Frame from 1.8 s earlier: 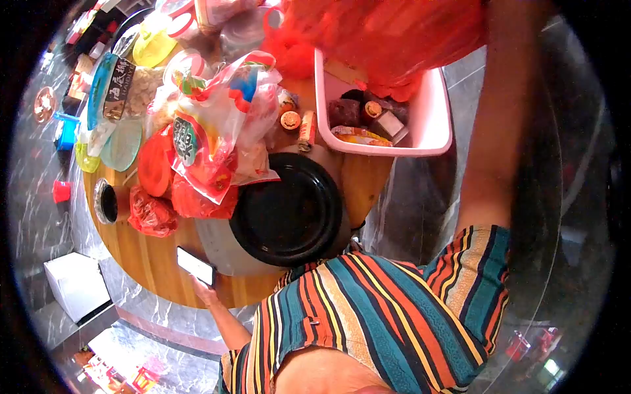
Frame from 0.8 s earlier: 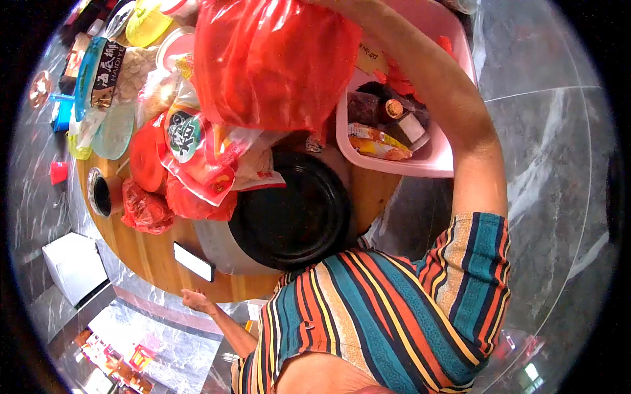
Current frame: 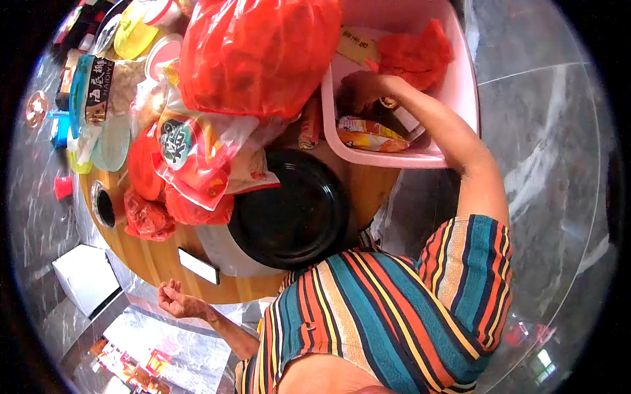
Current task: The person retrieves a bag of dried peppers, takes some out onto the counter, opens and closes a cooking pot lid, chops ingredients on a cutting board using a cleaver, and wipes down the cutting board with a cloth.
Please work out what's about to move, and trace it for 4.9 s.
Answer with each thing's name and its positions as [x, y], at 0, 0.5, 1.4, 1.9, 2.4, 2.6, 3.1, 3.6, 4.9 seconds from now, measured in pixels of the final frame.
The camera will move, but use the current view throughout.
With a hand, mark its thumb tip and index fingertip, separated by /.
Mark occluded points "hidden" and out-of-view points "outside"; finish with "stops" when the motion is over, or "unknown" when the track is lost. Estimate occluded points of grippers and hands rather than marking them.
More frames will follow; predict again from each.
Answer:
clear zip bag of dried peppers: [350, 98] [390, 63] [315, 201] [303, 233] [305, 229] [305, 225] [285, 239] [285, 260] [305, 245]
small red bottle with gold cap: [388, 102] [388, 102] [388, 102] [387, 98] [380, 82] [362, 48] stops
clear plastic jar with label: [407, 121] [407, 121] [407, 121] [407, 121] [407, 121] [408, 122] [402, 84] [381, 159] [413, 100]
left hand: [163, 289]/[161, 287] [206, 244]/[210, 239] [278, 211]/[285, 200] [278, 244]/[273, 240] [284, 239]/[286, 230] [285, 236]/[287, 229] [262, 252]/[264, 244] [263, 273]/[262, 271] [284, 258]/[283, 254]
right hand: [357, 111]/[349, 91] [409, 27]/[388, 43] [397, 141]/[384, 148] [389, 100]/[398, 87] [393, 95]/[409, 88] [392, 121]/[402, 110] [407, 78]/[405, 69] [468, 182]/[373, 55] [398, 98]/[404, 68]

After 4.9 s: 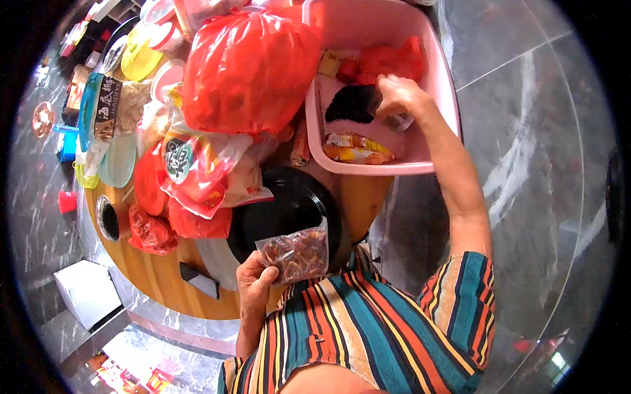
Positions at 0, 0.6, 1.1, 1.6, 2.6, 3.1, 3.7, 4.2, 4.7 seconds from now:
clear zip bag of dried peppers: [295, 254] [295, 242] [294, 244] [288, 249] [283, 257] [278, 256] [279, 265] [265, 270] [226, 295]
clear plastic jar with label: [394, 113] [374, 114] stops
yellow noodle packet: [357, 149] [362, 155] [376, 117] [385, 42] [268, 193] stops
small crumpled red plastic bag: [392, 61] [392, 61] [392, 61] [392, 61] [396, 69] [378, 55] [393, 52] [374, 80] [374, 80]
left hand: [274, 265]/[274, 262] [276, 251]/[276, 243] [273, 255]/[274, 245] [269, 261]/[269, 254] [267, 268]/[266, 266] [261, 267]/[259, 268] [263, 276]/[263, 275] [246, 282]/[249, 281] [218, 317]/[216, 299]
right hand: [380, 113]/[385, 84] [344, 161]/[339, 138] [373, 92]/[370, 90] [425, 37]/[416, 30] [358, 60]/[369, 44] [375, 72]/[386, 65] [394, 57]/[403, 49] [256, 243]/[242, 208] [237, 290]/[234, 279]

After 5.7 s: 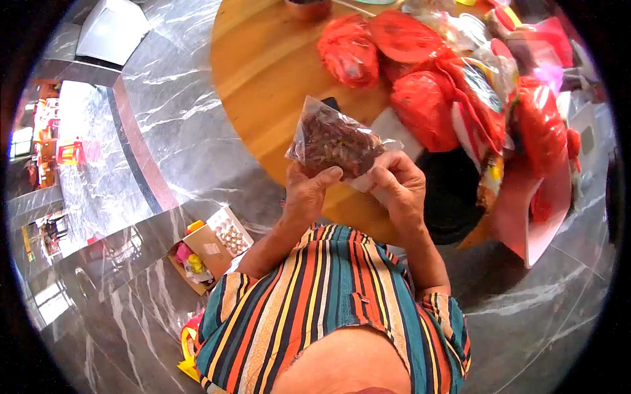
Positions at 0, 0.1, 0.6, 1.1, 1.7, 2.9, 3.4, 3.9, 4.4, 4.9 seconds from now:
clear zip bag of dried peppers: [337, 144] [302, 134] [166, 122] [139, 95] [121, 54] outside outside hidden hidden hidden
left hand: [339, 169]/[333, 141] [299, 157]/[297, 130] [164, 138]/[169, 124] [144, 109]/[147, 101] [116, 61]/[118, 65] outside outside unknown
right hand: [374, 171]/[376, 175] [336, 159]/[342, 162] [180, 133]/[181, 131] [141, 92]/[143, 93] [118, 58]/[121, 58] outside outside unknown

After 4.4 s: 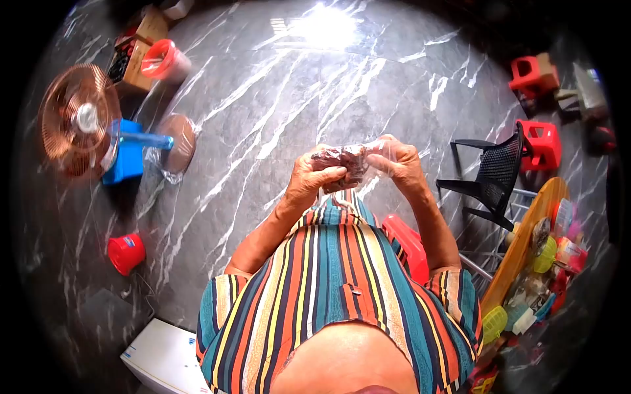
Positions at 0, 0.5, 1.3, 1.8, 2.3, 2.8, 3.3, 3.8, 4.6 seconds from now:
clear zip bag of dried peppers: [347, 164] outside outside outside outside outside outside outside outside
left hand: [340, 167]/[343, 154] outside outside outside outside outside outside outside outside
right hand: [367, 161]/[366, 154] outside outside outside outside outside outside outside outside

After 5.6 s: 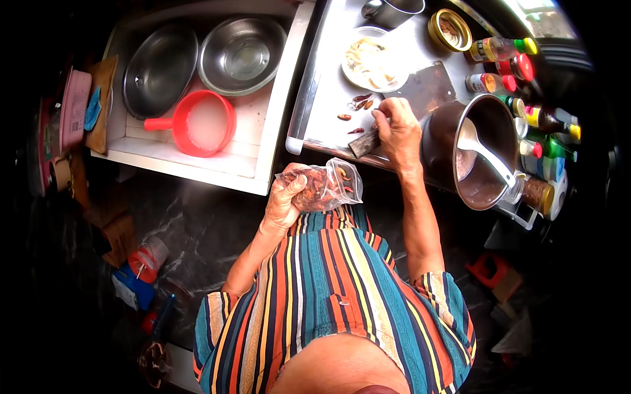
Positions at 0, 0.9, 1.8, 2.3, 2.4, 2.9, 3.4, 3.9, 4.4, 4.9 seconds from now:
handful of dried red peppers: [359, 110] [359, 110] [359, 110] [361, 115] [357, 126] stops
left hand: [303, 177]/[309, 173] [285, 173]/[298, 171] [293, 160]/[306, 158] [287, 164]/[300, 160] [286, 165]/[299, 161] [295, 166]/[306, 164] [296, 172]/[306, 171] stops
right hand: [376, 113]/[381, 109] [359, 141]/[369, 143] [386, 146]/[385, 141] [364, 115]/[368, 107] [376, 118]/[379, 113] [390, 118]/[391, 115] [367, 122]/[372, 115] [410, 151]/[411, 148] [375, 185]/[377, 179] [352, 204]/[355, 193]

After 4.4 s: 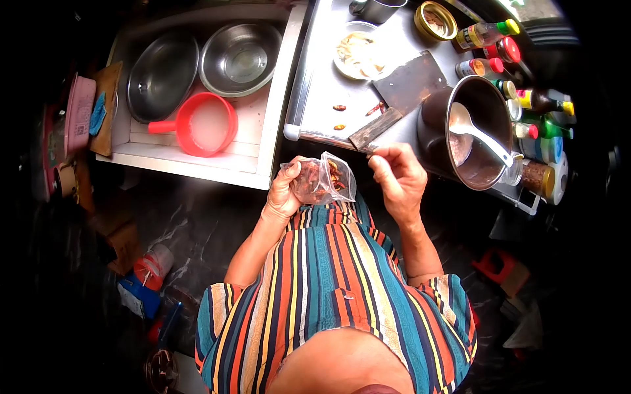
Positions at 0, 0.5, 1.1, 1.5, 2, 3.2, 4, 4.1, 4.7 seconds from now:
clear zip bag of dried peppers: [322, 179] [321, 176] [338, 178] [340, 188] [321, 209] [265, 247] [264, 238] [266, 235] [273, 234]
left hand: [297, 163]/[308, 163] [297, 161]/[308, 160] [308, 172]/[310, 158] [327, 188]/[325, 177] [311, 226]/[303, 209] [268, 246]/[266, 228] [270, 238]/[263, 220] [272, 235]/[263, 217] [282, 237]/[272, 219]
right hand: [370, 164]/[372, 158] [349, 183]/[352, 171] [365, 195]/[367, 188] [364, 205]/[359, 197] [350, 219]/[342, 216] [280, 265]/[262, 255] [279, 249]/[272, 242] [283, 248]/[278, 238] [281, 246]/[276, 232]

